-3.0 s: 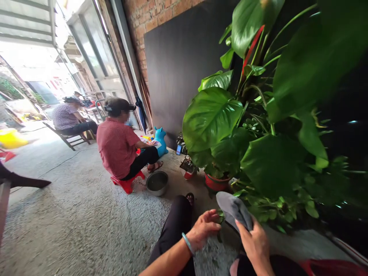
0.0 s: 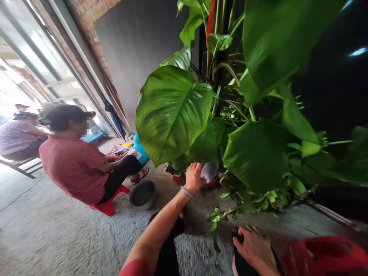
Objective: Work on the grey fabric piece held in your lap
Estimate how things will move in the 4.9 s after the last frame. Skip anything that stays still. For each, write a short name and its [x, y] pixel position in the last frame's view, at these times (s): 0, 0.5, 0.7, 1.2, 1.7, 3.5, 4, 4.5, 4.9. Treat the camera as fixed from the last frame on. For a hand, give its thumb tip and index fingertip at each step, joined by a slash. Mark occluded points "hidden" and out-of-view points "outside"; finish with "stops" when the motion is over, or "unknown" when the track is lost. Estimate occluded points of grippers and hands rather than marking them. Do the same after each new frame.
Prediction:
folded grey cloth: [209, 171] [209, 168] [212, 200] [217, 206] [213, 199] [193, 189] [208, 182] [218, 182] [240, 172]
left hand: [204, 180]/[204, 172] [200, 179]/[203, 172] [202, 198]/[205, 193] [206, 206]/[210, 199] [203, 199]/[206, 193] [188, 193]/[188, 187] [201, 188]/[201, 181] [207, 188]/[210, 181] [224, 185]/[220, 164]
right hand: [239, 236]/[238, 236] [243, 238]/[242, 238] [246, 240]/[245, 240] [249, 240]/[247, 239] [245, 239]/[244, 240] [239, 237]/[235, 237] [235, 235]/[231, 235] [232, 186]/[233, 184] [259, 197]/[263, 199]

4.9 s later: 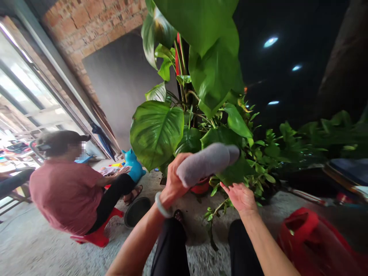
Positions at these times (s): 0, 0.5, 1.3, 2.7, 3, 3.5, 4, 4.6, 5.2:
folded grey cloth: [207, 163] [217, 151] [226, 219] [162, 175] [162, 190] [184, 193] [191, 178] [187, 171] [190, 182]
left hand: [198, 174]/[195, 160] [206, 162]/[200, 150] [214, 211]/[215, 198] [156, 186]/[157, 178] [153, 196]/[155, 188] [175, 199]/[177, 193] [185, 181]/[184, 175] [183, 175]/[182, 168] [183, 191]/[185, 185]
right hand: [233, 184]/[237, 186] [225, 183]/[226, 184] [231, 188]/[237, 190] [182, 176]/[184, 170] [190, 178]/[193, 175] unknown

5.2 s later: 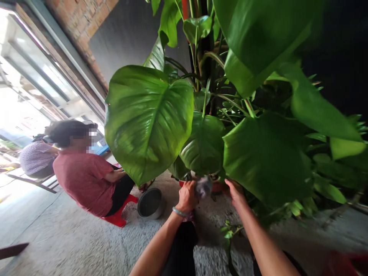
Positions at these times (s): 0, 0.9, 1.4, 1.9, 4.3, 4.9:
folded grey cloth: [204, 187] [200, 200] [229, 186] [234, 190] [217, 202] [228, 216]
left hand: [194, 197]/[197, 189] [192, 207]/[191, 204] [224, 188]/[224, 178] [228, 193]/[229, 181] [206, 209]/[205, 204] [215, 211]/[222, 201]

